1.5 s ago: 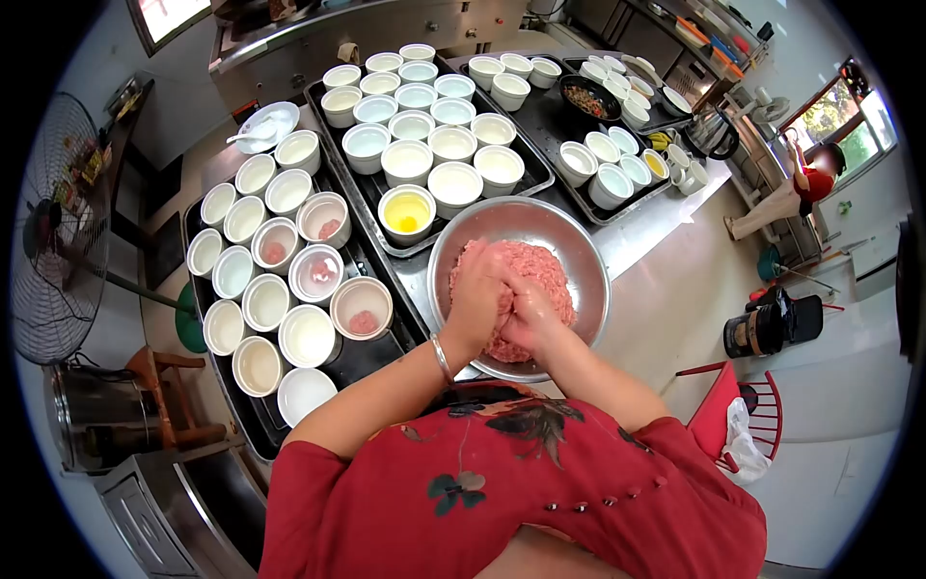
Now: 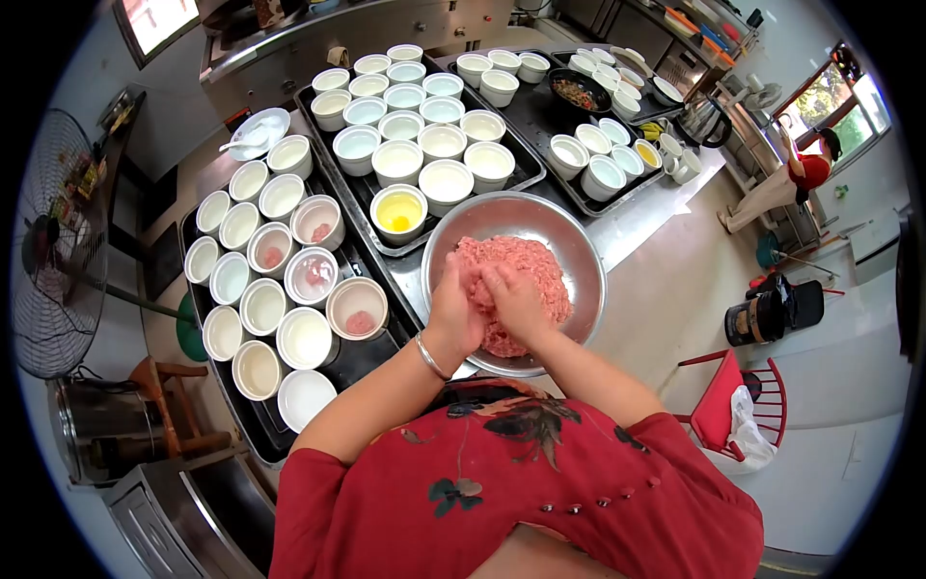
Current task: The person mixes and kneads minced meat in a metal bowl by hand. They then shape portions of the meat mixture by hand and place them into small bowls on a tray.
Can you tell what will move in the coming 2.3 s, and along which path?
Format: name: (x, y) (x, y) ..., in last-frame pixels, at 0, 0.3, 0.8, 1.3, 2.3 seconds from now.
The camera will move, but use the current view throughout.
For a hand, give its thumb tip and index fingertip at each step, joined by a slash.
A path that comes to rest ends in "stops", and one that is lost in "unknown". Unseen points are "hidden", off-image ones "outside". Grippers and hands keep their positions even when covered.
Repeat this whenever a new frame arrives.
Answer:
minced meat portion: (479, 288) (486, 280) (412, 277) (266, 191) (304, 180)
minced meat portion: hidden hidden hidden (515, 280) (479, 260)
left hand: (449, 255)/(487, 257) (455, 254)/(491, 255) (397, 253)/(414, 255) (274, 189)/(272, 184) (432, 245)/(447, 247)
right hand: (484, 275)/(473, 266) (524, 255)/(499, 246) (493, 260)/(488, 240) (512, 286)/(510, 269) (471, 276)/(471, 264)

